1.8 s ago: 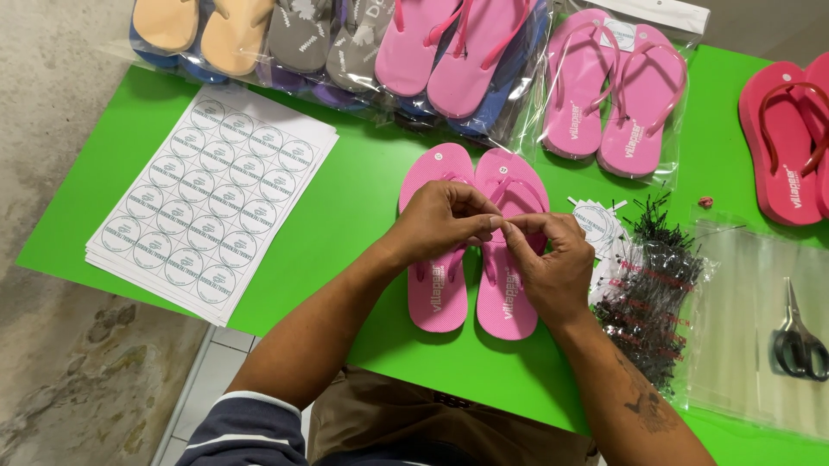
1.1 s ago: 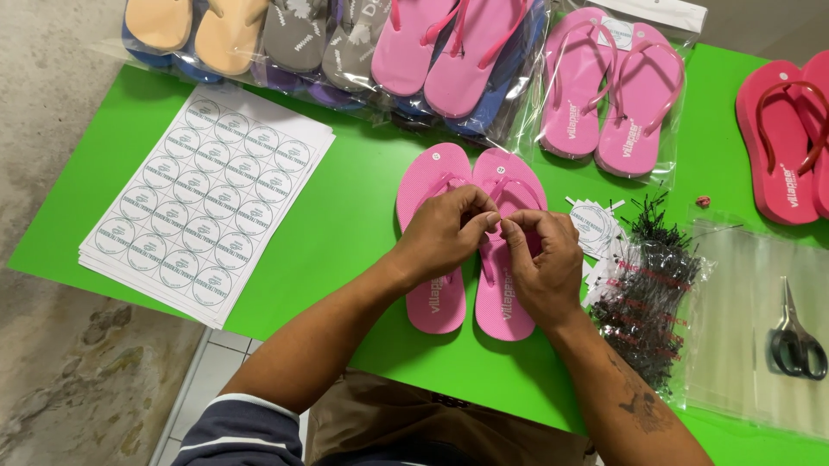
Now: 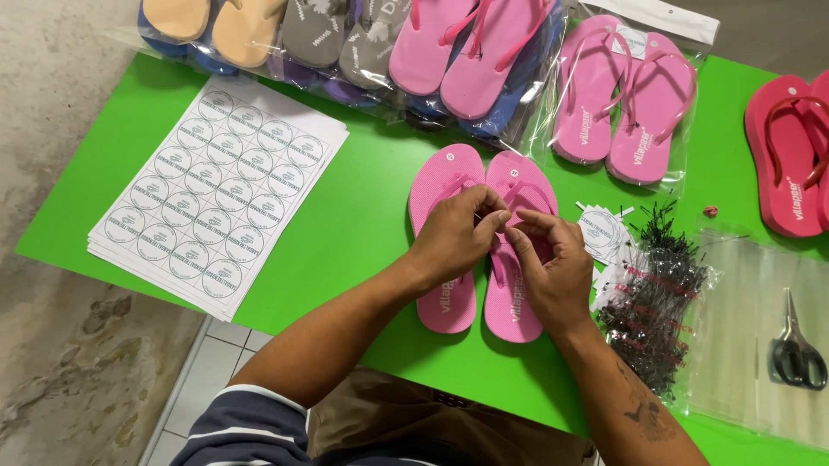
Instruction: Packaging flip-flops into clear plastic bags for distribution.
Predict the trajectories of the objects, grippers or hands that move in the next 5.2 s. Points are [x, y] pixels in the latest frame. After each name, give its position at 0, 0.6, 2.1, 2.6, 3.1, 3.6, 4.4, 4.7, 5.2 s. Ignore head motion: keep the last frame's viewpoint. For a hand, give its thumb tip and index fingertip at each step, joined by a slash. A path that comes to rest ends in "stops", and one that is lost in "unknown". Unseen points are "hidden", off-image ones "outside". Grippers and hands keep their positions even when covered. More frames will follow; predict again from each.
thin black tag fastener: [506, 225] [513, 246] [510, 223] stops
right hand: [509, 232]/[517, 217] [532, 256]/[543, 238] [516, 227]/[516, 236] [512, 230]/[513, 237] [517, 223]/[518, 226] stops

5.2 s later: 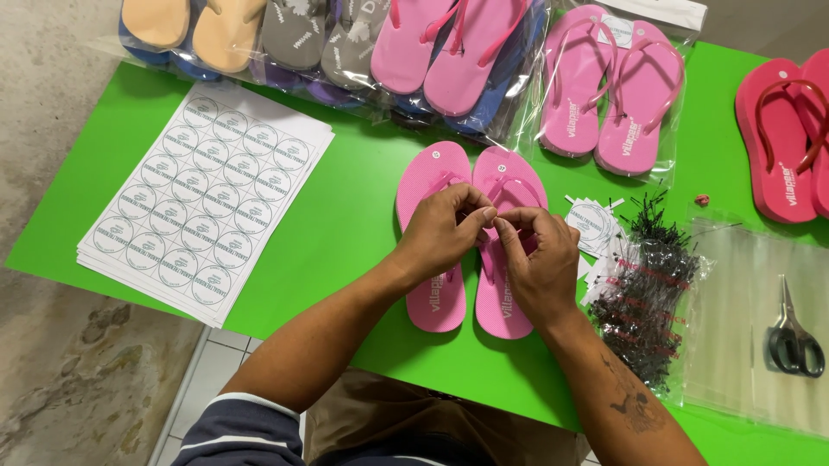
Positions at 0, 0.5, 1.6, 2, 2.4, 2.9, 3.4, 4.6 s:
pair of pink flip-flops: [471, 238] [471, 238] [471, 238] [471, 238] [471, 238] [471, 238] [471, 238] [438, 143]
thin black tag fastener: [496, 216] hidden hidden hidden hidden hidden [444, 111] [444, 111]
left hand: [489, 211]/[491, 211] [491, 212]/[490, 216] [488, 214]/[489, 209] [488, 212]/[490, 213] [488, 215]/[491, 215] [488, 217]/[489, 218] [485, 190]/[479, 184] [447, 132]/[427, 127]
right hand: [498, 219]/[504, 218] [495, 223]/[500, 223] [496, 223]/[501, 222] [496, 226]/[500, 224] [499, 227]/[501, 224] [498, 226]/[501, 223] [509, 218]/[522, 212] [534, 233]/[533, 230]

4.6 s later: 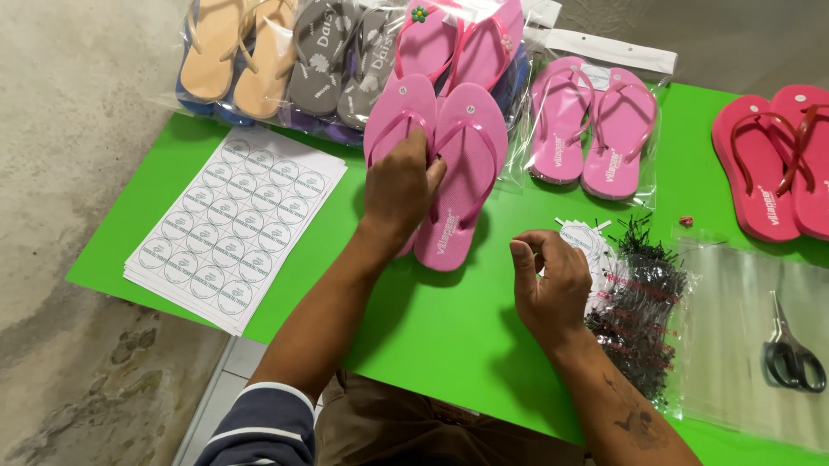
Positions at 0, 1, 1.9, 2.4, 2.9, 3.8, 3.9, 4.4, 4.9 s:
pair of pink flip-flops: [434, 171] [425, 149] stops
clear plastic bag with white header: [767, 347] [767, 347] [767, 347] [767, 347] [804, 351] [789, 347] [762, 345] [618, 327] [539, 325]
left hand: [441, 161]/[424, 158] [544, 269]/[541, 229] [703, 394]/[671, 334] [693, 371]/[658, 328] [694, 368]/[676, 318] [755, 318]/[731, 324] [776, 318]/[753, 315] [545, 282]/[557, 278] [466, 274]/[462, 251]
right hand: [517, 243]/[519, 244] [567, 232]/[568, 240] [680, 295]/[721, 297] [682, 289]/[720, 296] [715, 286]/[721, 298] [766, 319]/[776, 336] [780, 317]/[790, 332] [809, 312]/[811, 316] unknown

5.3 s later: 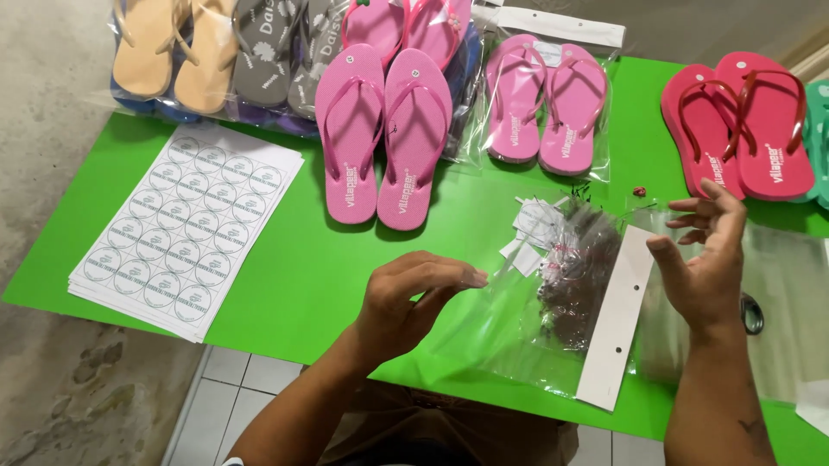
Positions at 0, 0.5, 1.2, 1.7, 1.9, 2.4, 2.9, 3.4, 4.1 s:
pair of pink flip-flops: [381, 136] [381, 136] [381, 136] [381, 136] [381, 136] [389, 137] [398, 57] [505, 129] [507, 141]
clear plastic bag with white header: [538, 300] [472, 312] [350, 285] stops
left hand: [468, 286]/[477, 281] [386, 280]/[395, 279] [248, 232]/[219, 209] [347, 206]/[315, 173] [348, 153]/[297, 119] [350, 160]/[327, 169] [339, 131]/[320, 123] [447, 207]/[435, 160] [472, 218]/[456, 205]
right hand: [656, 242]/[702, 188] [590, 272]/[612, 214] [566, 283]/[590, 241] [417, 395]/[411, 319] [420, 400]/[414, 328] [426, 212]/[448, 195] [426, 142]/[439, 136] [509, 199]/[509, 198] [522, 209]/[523, 210]

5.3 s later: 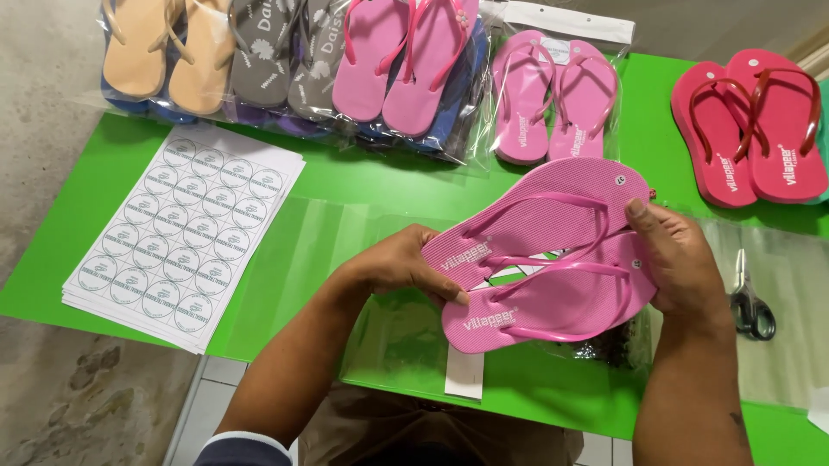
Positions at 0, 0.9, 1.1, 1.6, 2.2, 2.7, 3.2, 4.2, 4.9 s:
pair of pink flip-flops: [551, 259] [660, 182] [656, 182] [654, 186] [579, 267] [576, 266] [558, 264] [523, 300] [502, 305]
clear plastic bag with white header: [365, 293] [367, 296] [366, 297] [353, 294] [346, 287] [350, 289] [356, 288] [364, 270] [350, 259]
left hand: [459, 299]/[465, 280] [495, 288]/[501, 291] [494, 289]/[497, 290] [474, 294]/[456, 278] [425, 238]/[439, 209] [449, 252]/[477, 199] [452, 244]/[473, 193] [475, 264]/[483, 220] [412, 352]/[407, 305]
right hand: [629, 205]/[607, 210] [757, 185]/[741, 191] [753, 183]/[739, 195] [751, 187]/[734, 190] [655, 214]/[638, 224] [624, 214]/[619, 226] [633, 228]/[622, 227] [588, 285]/[588, 265] [580, 316]/[579, 307]

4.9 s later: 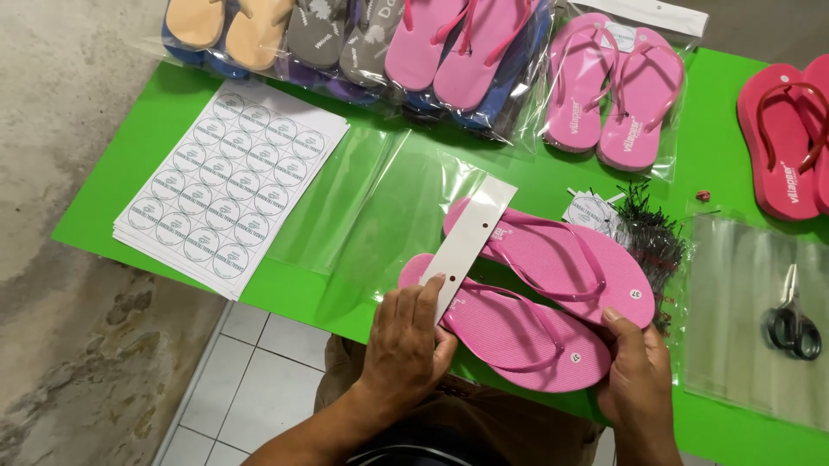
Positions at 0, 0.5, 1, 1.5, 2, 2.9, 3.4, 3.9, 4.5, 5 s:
pair of pink flip-flops: [528, 293] [542, 301] [518, 296] [511, 295] [489, 286] [488, 290] [491, 286] [495, 288] [501, 282] [485, 277]
clear plastic bag with white header: [386, 227] [404, 223] [403, 248] [402, 248] [426, 236] [438, 239] [437, 235] [438, 233] [444, 230] [415, 255]
left hand: [435, 325]/[437, 277] [462, 335]/[476, 309] [518, 303]/[506, 238] [503, 229]/[505, 239] [548, 253]/[549, 263] [429, 358]/[430, 303] [452, 338]/[428, 290] [451, 330]/[485, 291] [466, 326]/[489, 289] [497, 361]/[530, 328]
right hand: [611, 311]/[609, 303] [621, 314]/[615, 303] [607, 303]/[588, 304] [589, 319]/[598, 300] [579, 306]/[560, 305] [569, 314]/[565, 303] [569, 309]/[570, 299] [575, 312]/[577, 301] [563, 318]/[576, 298] [570, 310]/[571, 294]

